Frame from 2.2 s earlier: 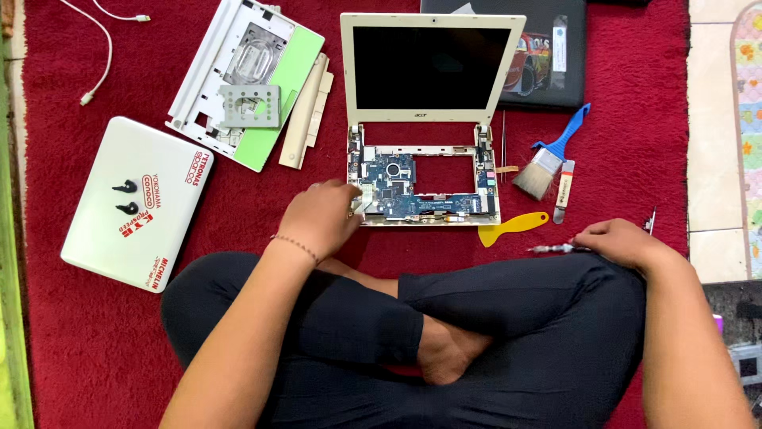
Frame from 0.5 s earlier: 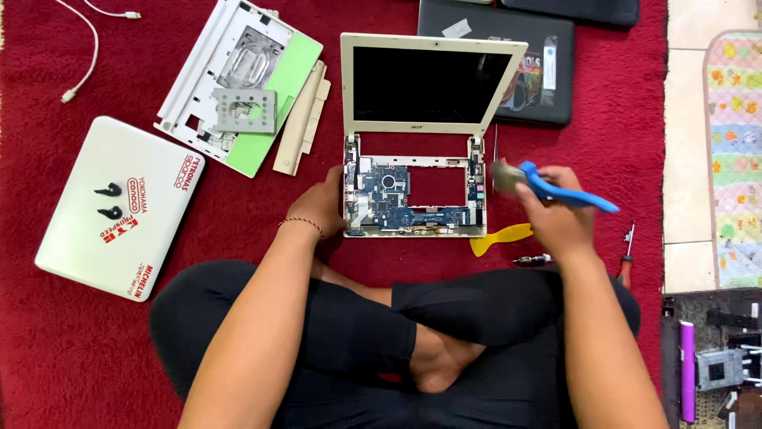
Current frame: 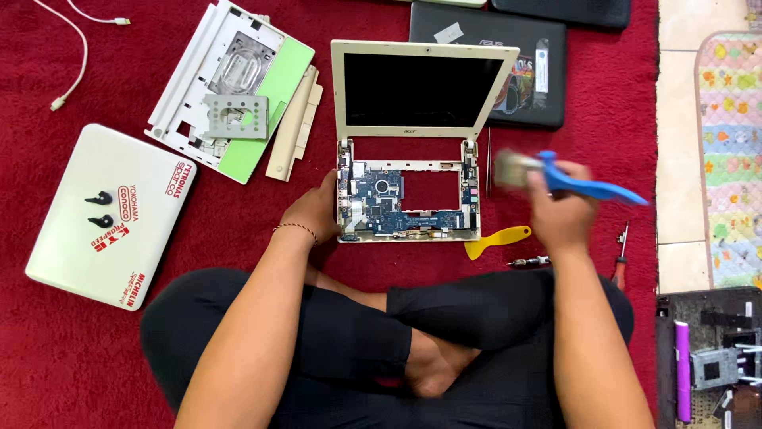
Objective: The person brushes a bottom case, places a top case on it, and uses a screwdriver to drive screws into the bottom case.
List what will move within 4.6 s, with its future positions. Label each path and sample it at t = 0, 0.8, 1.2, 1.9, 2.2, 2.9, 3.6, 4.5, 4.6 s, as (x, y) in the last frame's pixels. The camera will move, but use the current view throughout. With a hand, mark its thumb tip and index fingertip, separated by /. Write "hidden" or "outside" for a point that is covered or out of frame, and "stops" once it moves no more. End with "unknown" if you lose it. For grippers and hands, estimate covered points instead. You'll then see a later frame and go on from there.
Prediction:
blue-handled paintbrush: (555, 179) (389, 226) (380, 197) (384, 151) (385, 148) (393, 220) (396, 220) (412, 196) (413, 196)
left hand: (342, 238)/(334, 175) (344, 216)/(336, 180) (344, 214)/(335, 179) (343, 211)/(335, 179) (343, 214)/(335, 181) (338, 211)/(337, 181) (348, 212)/(338, 185) (345, 232)/(350, 218) (347, 233)/(349, 219)
right hand: (534, 174)/(552, 169) (386, 234)/(384, 219) (367, 206)/(371, 193) (369, 158)/(378, 149) (372, 158)/(377, 148) (374, 229)/(383, 219) (384, 233)/(387, 222) (401, 203)/(407, 195) (402, 202)/(407, 194)

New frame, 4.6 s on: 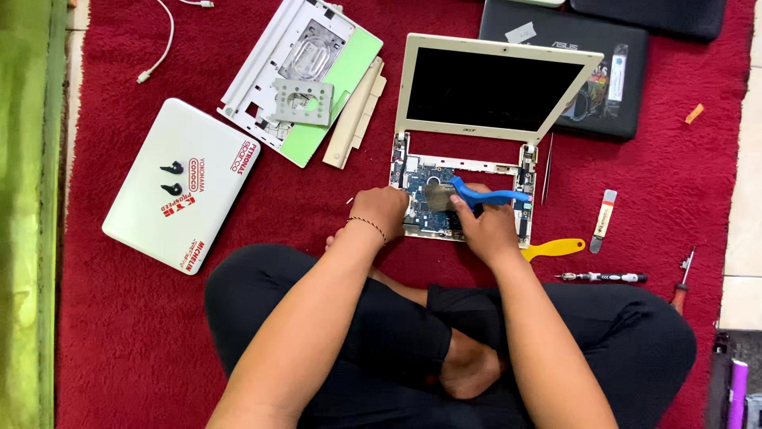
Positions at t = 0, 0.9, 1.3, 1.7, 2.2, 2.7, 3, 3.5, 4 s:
blue-handled paintbrush: (467, 194) (452, 211) (441, 218) (455, 204) (420, 228) (454, 205) (463, 203) (470, 175) (488, 184)
left hand: (394, 225)/(396, 212) (391, 188)/(403, 178) (393, 185)/(402, 178) (395, 186)/(402, 173) (397, 184)/(402, 174) (397, 185)/(407, 173) (413, 192)/(410, 180) (419, 204)/(407, 181) (406, 203)/(408, 181)
right hand: (453, 200)/(459, 192) (438, 213)/(440, 204) (453, 237)/(444, 211) (449, 215)/(453, 201) (413, 233)/(411, 223) (440, 212)/(445, 202) (445, 212)/(455, 204) (456, 181)/(468, 175) (465, 183)/(477, 181)

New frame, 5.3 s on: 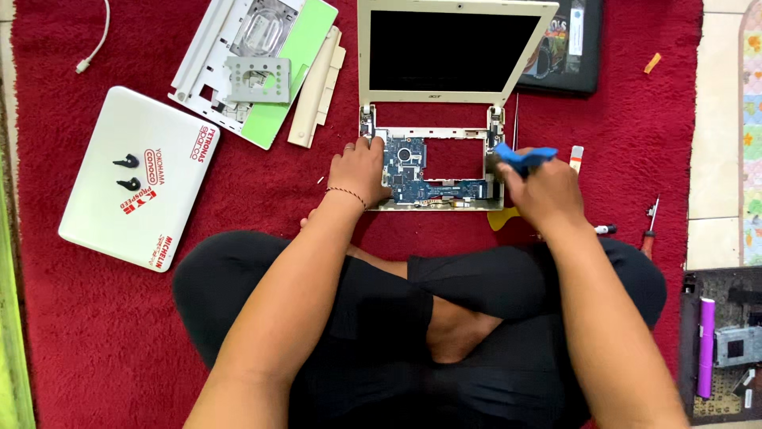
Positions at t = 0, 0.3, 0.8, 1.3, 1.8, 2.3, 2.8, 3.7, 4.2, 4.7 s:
blue-handled paintbrush: (512, 158) (528, 160) (509, 163) (547, 153) (573, 155) stops
left hand: (391, 193)/(376, 153) (390, 194)/(376, 153) (391, 193)/(376, 151) (390, 192)/(374, 153) (355, 177)/(375, 156) (356, 187)/(364, 179) (357, 181)/(357, 182) (361, 197)/(365, 177) (362, 195)/(379, 181) (387, 206)/(400, 205)
right hand: (491, 176)/(507, 170) (512, 169)/(525, 161) (493, 177)/(505, 171) (532, 153)/(539, 164) (564, 158)/(589, 148) (380, 208)/(378, 198) (377, 208)/(379, 200) (391, 201)/(388, 193) (556, 203)/(559, 198) (575, 211)/(579, 204)

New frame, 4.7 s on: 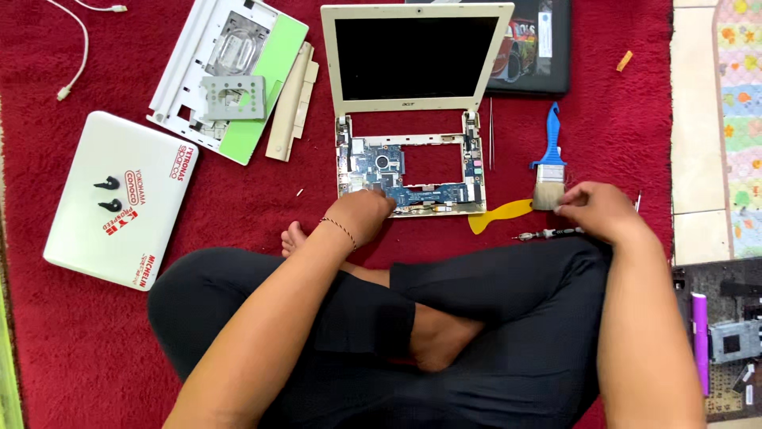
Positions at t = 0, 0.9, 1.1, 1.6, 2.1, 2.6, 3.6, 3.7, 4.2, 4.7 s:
black and silver precision screwdriver: (552, 234) (552, 234) (552, 234) (584, 225) (559, 213) (528, 199) (460, 200) (460, 208) (452, 215) (452, 215)
left hand: (369, 215)/(382, 213) (393, 224)/(389, 233) (398, 223)/(393, 229) (400, 223)/(398, 222) (402, 227)/(399, 226) (388, 205)/(391, 210) (392, 211)/(396, 207) stops
right hand: (557, 211)/(562, 205) (424, 262)/(427, 242) (424, 262)/(428, 237) (503, 234)/(520, 228) (522, 230)/(527, 217) (532, 175)/(532, 178) (476, 206)/(484, 196) (474, 207)/(478, 200) (465, 212)/(467, 204) (463, 213)/(465, 206)

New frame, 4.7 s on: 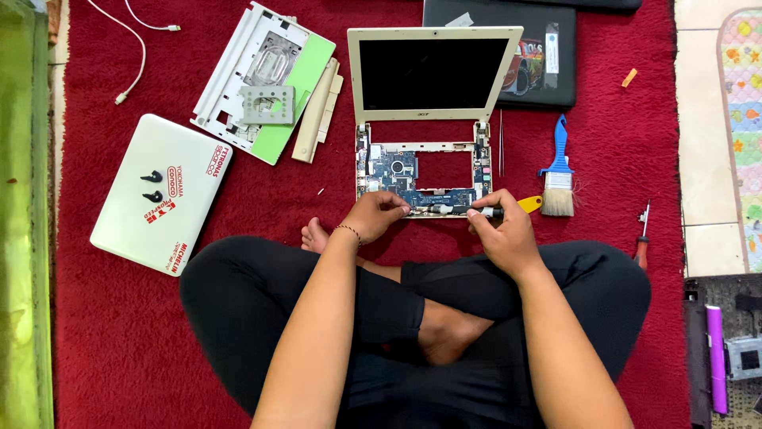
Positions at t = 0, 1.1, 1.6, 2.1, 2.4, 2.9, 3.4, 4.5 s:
black and silver precision screwdriver: (460, 210) (453, 209) (454, 207) (458, 206) (455, 207) (395, 204) (362, 201) (330, 196)
left hand: (406, 212)/(409, 206) (408, 214)/(411, 209) (408, 211)/(412, 207) (378, 196)/(381, 180) (369, 186)/(369, 182) (369, 203)/(363, 186) (371, 205)/(361, 186) (367, 206)/(362, 193)
right hand: (472, 211)/(474, 206) (473, 211)/(474, 205) (476, 209)/(479, 201) (478, 208)/(481, 201) (475, 210)/(478, 202) (426, 216)/(427, 207) (401, 213)/(401, 207) (361, 214)/(378, 208)

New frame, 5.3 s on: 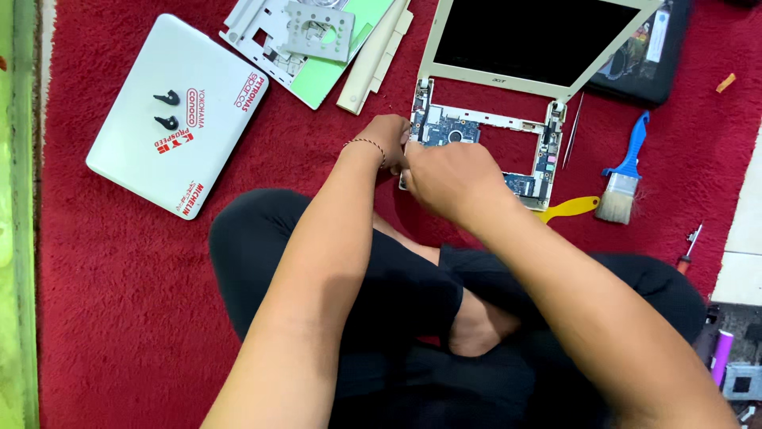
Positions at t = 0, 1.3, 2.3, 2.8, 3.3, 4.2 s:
black and silver precision screwdriver: hidden hidden hidden (582, 166) (555, 172) (541, 176)
left hand: (403, 172)/(399, 155) (406, 169)/(403, 150) (404, 168)/(399, 149) (415, 183)/(403, 147) (411, 171)/(416, 152) (449, 206)/(446, 212)
right hand: (414, 171)/(428, 169) (416, 169)/(426, 162) (415, 170)/(431, 165) (594, 167)/(598, 178) (567, 172)/(572, 171) (556, 173)/(560, 169)

